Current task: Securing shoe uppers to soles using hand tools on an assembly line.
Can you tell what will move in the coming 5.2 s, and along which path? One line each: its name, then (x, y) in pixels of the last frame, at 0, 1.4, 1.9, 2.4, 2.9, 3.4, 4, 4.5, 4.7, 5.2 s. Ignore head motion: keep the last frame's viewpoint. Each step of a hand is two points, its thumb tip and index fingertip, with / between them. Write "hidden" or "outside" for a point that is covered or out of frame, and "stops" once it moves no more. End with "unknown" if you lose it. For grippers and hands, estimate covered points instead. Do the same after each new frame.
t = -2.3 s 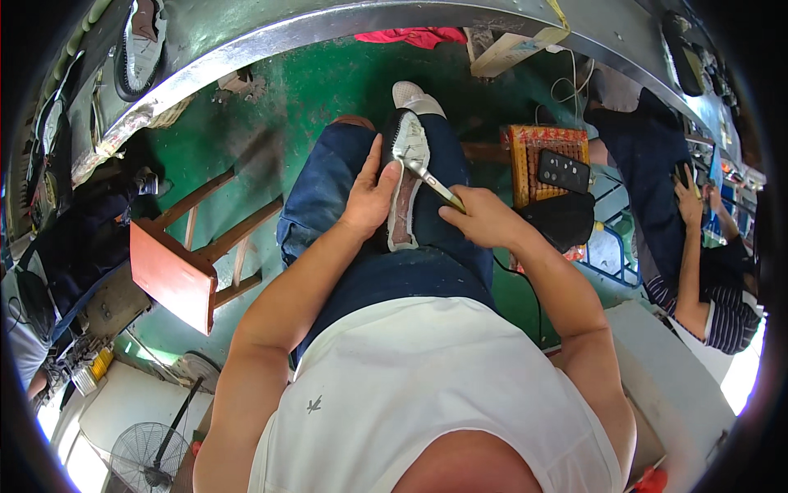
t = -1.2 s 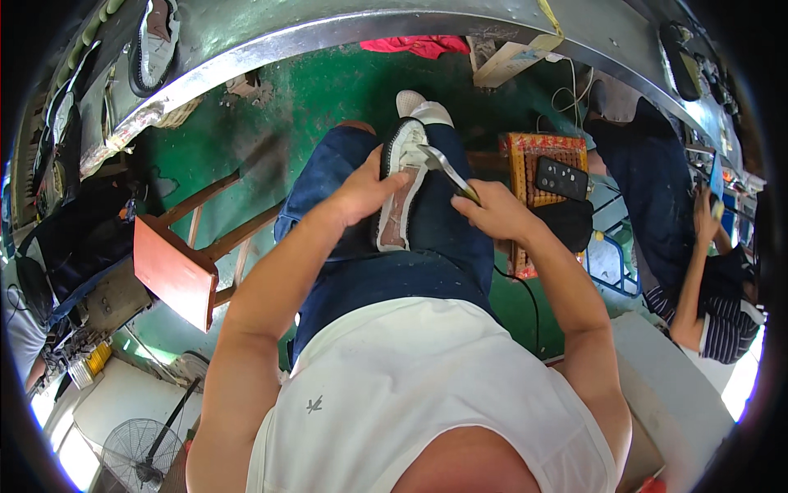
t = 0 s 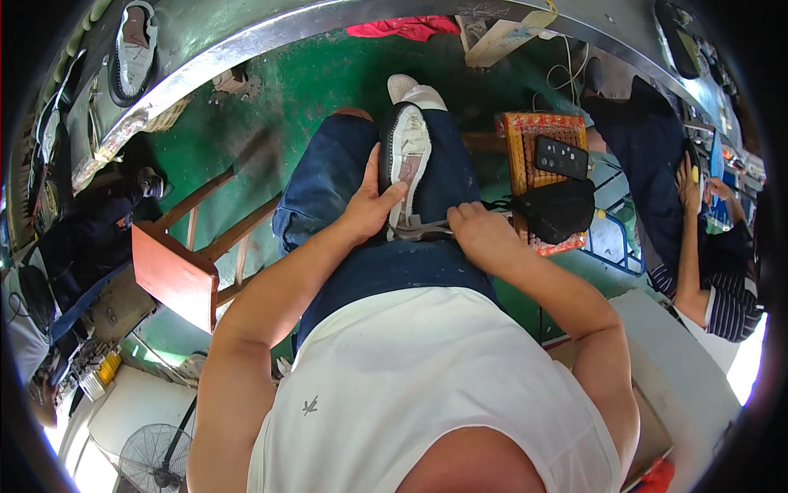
metal lasting pliers: (428, 228) (446, 160) (447, 160) (426, 161) (396, 143) (404, 158) (470, 165) (437, 180) (437, 193) (412, 202)
black shoe on a last: (405, 166) outside outside hidden hidden hidden hidden hidden hidden hidden
black shoe on a last: (133, 51) (133, 51) (132, 85) (360, 171) (372, 171) (374, 172) (374, 176) (400, 168) stops
left hand: (404, 186)/(379, 146) outside (126, 31)/(135, 32) (339, 127)/(333, 98) (351, 128)/(351, 101) (359, 130)/(346, 103) (385, 212)/(346, 123) (375, 171)/(380, 156) (379, 196)/(388, 162) (397, 213)/(379, 163)
right hand: (455, 235)/(459, 223) (454, 164)/(447, 185) (453, 167)/(445, 186) (435, 202)/(430, 194) (404, 173)/(408, 168) (433, 193)/(427, 170) (463, 199)/(458, 179) (449, 214)/(451, 203) (452, 221)/(453, 207) (458, 214)/(441, 191)

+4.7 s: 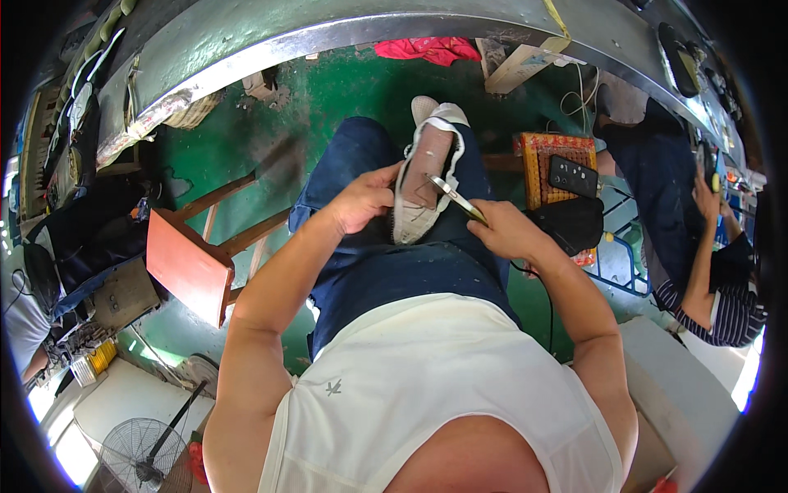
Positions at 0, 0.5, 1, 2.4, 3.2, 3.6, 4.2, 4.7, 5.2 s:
metal lasting pliers: (458, 200) (435, 206) (435, 192) (441, 139) (502, 173) (472, 183) (445, 172) (459, 163) (447, 172)
black shoe on a last: (425, 180) (428, 178) (431, 179) (426, 174) (414, 128) (420, 182) (425, 174) (433, 176) (424, 175)
left hand: (404, 198)/(413, 169) (419, 218)/(404, 171) (414, 191)/(414, 170) (416, 189)/(404, 160) (418, 119)/(396, 84) (414, 175)/(407, 145) (405, 162)/(397, 176) (410, 158)/(403, 160) (421, 149)/(419, 141)
right hand: (472, 226)/(472, 214) (477, 219)/(462, 197) (476, 218)/(480, 205) (451, 157)/(464, 163) (493, 192)/(488, 188) (477, 215)/(473, 206) (453, 201)/(458, 198) (478, 188)/(487, 189) (452, 199)/(457, 206)

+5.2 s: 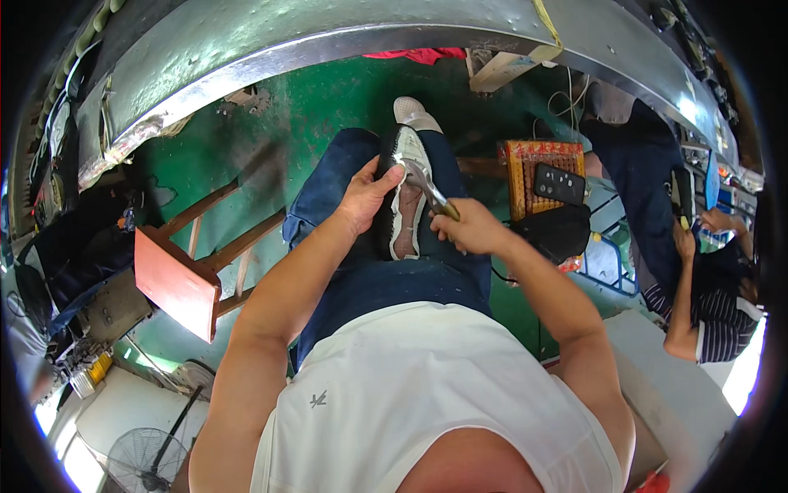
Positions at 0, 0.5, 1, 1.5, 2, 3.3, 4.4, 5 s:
metal lasting pliers: (430, 190) (451, 196) (434, 146) (428, 211) (424, 206) (447, 230) (430, 224) (444, 185)
left hand: (403, 168)/(401, 156) (418, 167)/(408, 159) (419, 171)/(397, 163) (423, 170)/(403, 164) (410, 168)/(401, 163) (420, 196)/(394, 165) (415, 237)/(379, 179) (413, 219)/(379, 172)
right hand: (435, 218)/(440, 224) (457, 211)/(446, 220) (447, 168)/(460, 185) (464, 237)/(449, 202) (441, 214)/(448, 204) (456, 248)/(472, 250) (441, 238)/(455, 234) (454, 213)/(463, 217)

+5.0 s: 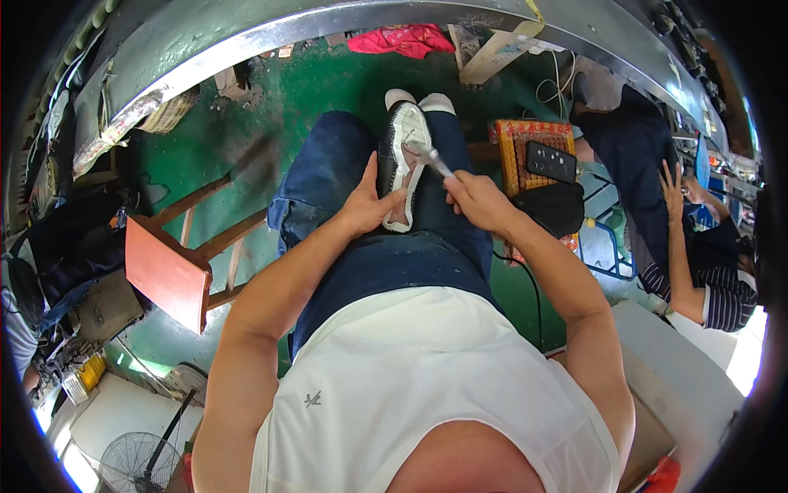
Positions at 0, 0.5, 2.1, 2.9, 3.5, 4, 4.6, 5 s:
metal lasting pliers: (435, 161) (460, 171) (453, 121) outside outside outside outside outside
black shoe on a last: (404, 166) (333, 10) outside stops
black shoe with loose white edging: hidden hidden outside outside outside outside outside (154, 36)
left hand: (404, 194)/(370, 152) (278, 12)/outside outside outside/(228, 6) unknown
right hand: (445, 188)/(455, 194) (463, 180)/(459, 194) (458, 138)/(461, 148) outside (444, 0)/outside outside outside (420, 2)/outside

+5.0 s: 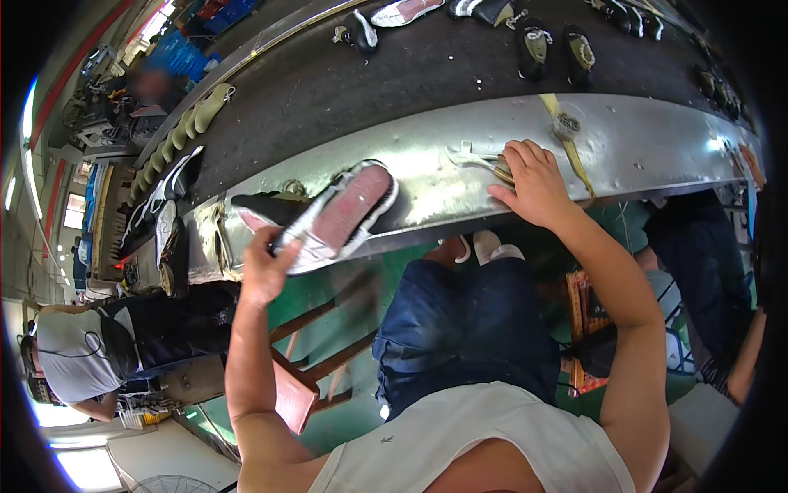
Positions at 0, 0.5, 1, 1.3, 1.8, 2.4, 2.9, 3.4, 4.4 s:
metal lasting pliers: (480, 161) (529, 239) (530, 306) (516, 285) (511, 340) (510, 323) (490, 322) (485, 288) (519, 368)
black shoe with loose white edging: (339, 218) (371, 199) (401, 238) (478, 361) (480, 390) (475, 379) (474, 371) (484, 337) (487, 355)
black shoe with loose white edging: (268, 212) (270, 229) stops
left hand: (297, 239)/(282, 226) (349, 213)/(325, 172) (421, 213)/(402, 165) (476, 365)/(453, 323) (470, 340)/(497, 339) (474, 321)/(497, 333) (470, 306)/(493, 323) (474, 348)/(467, 312) (476, 367)/(473, 330)
right hand: (498, 189)/(509, 153) (544, 268)/(553, 243) (531, 341)/(533, 325) (509, 329)/(502, 312) (490, 369)/(494, 341) (486, 353)/(487, 340) (483, 379)/(484, 333) (490, 335)/(496, 289) (533, 385)/(529, 365)

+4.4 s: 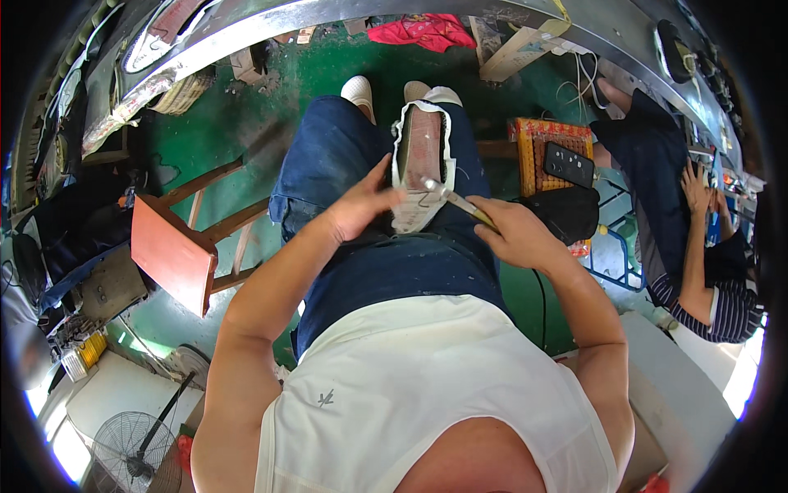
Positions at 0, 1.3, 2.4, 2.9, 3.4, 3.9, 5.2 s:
metal lasting pliers: (461, 202) (421, 191) (429, 189) (437, 149) (428, 115) (438, 161) (456, 172)
left hand: (404, 194)/(400, 156) (417, 215)/(396, 171) (375, 160)/(384, 156) (399, 165)/(391, 141) (417, 172)/(418, 142) (410, 192)/(385, 168) (399, 169)/(402, 157)
right hand: (480, 226)/(473, 201) (456, 208)/(448, 197) (449, 208)/(453, 198) (467, 168)/(465, 148) (444, 130)/(459, 135) (455, 174)/(469, 191) (477, 205)/(475, 196)

